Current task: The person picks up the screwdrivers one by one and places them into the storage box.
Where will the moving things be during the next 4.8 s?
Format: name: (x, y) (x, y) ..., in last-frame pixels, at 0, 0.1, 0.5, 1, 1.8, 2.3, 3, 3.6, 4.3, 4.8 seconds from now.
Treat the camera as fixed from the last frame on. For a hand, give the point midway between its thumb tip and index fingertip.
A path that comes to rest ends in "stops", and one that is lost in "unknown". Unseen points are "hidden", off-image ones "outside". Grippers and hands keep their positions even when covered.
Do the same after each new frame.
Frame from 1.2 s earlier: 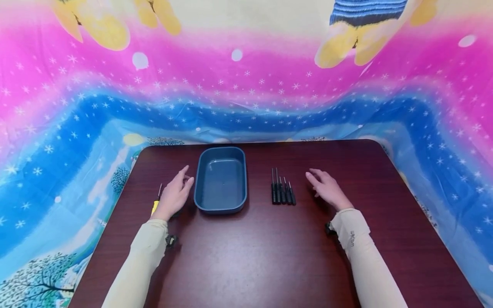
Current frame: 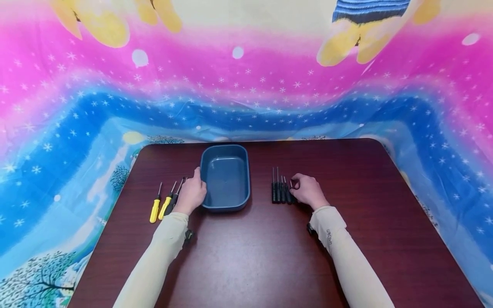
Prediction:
small black screwdriver: (293, 194) (294, 194) (295, 193) (291, 187) (269, 172) (241, 165) (223, 163) (219, 169) (216, 174) (216, 174)
right hand: (294, 184) (294, 185) (295, 185) (292, 177) (269, 163) (241, 156) (224, 156) (221, 161) (219, 165) (217, 166)

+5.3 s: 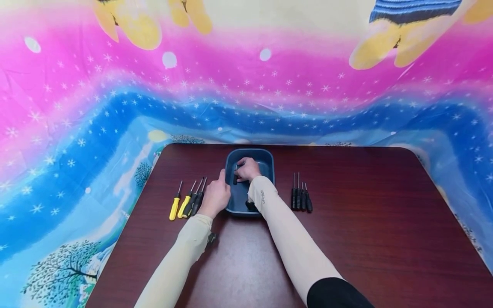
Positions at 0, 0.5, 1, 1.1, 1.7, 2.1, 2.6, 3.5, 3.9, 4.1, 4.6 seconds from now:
small black screwdriver: (308, 200) (308, 200) (308, 200) (308, 200) (308, 200) (308, 200) (309, 200) (311, 196) (309, 190) (303, 183) (283, 175)
right hand: (237, 169) (240, 164) (248, 149) (254, 147) (296, 166) (312, 185) (311, 194) (311, 194) (308, 185) (304, 179) (285, 171)

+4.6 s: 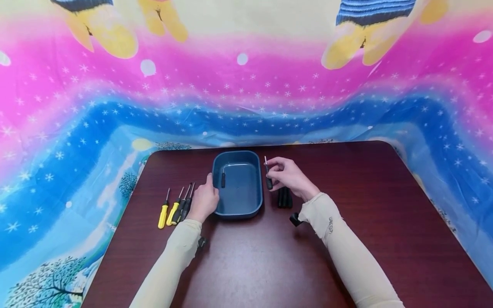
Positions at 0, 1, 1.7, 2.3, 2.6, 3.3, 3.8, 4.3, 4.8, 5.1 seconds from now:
small black screwdriver: (268, 175) (231, 175) (225, 187) (224, 199) stops
right hand: (269, 170) (233, 171) (227, 183) (225, 195) (225, 199) (225, 199) (224, 201) (224, 202) (231, 188) (242, 177)

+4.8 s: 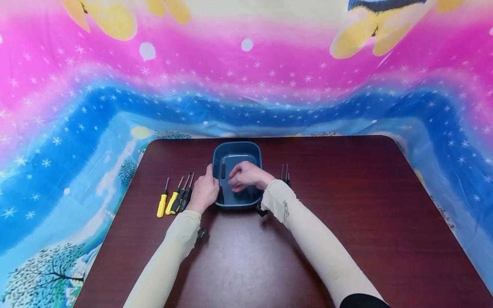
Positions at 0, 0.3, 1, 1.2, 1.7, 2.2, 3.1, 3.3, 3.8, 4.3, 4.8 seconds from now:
small black screwdriver: (289, 182) (289, 182) (289, 182) (289, 182) (291, 190) (291, 189) (293, 188) (293, 185) (287, 176) (279, 172) (271, 167)
right hand: (231, 181) (243, 170) (286, 168) (292, 174) (295, 183) (293, 184) (294, 185) (294, 182) (288, 173) (279, 168) (270, 163)

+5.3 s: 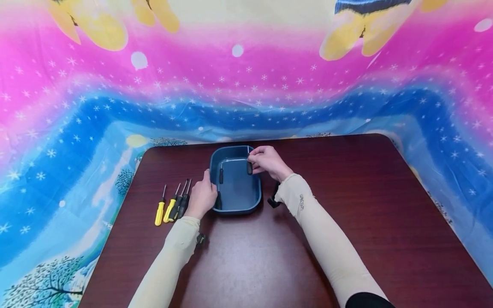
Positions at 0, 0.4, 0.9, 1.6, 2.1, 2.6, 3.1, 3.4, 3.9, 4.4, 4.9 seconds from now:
small black screwdriver: (249, 163) (235, 162) (229, 163) (228, 168) (226, 170) (226, 174) stops
right hand: (251, 159) (237, 158) (230, 159) (228, 164) (227, 165) (227, 170) (227, 170) (227, 170) (226, 170) (230, 163) (255, 155)

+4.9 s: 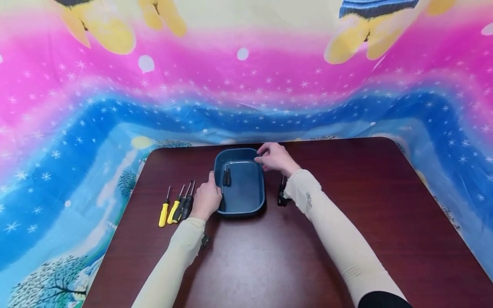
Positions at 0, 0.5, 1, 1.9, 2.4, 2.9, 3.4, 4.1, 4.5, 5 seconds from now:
right hand: (259, 157) (288, 174) (291, 186) (289, 187) (288, 189) (288, 188) (291, 188) (294, 184) (292, 182) (287, 179)

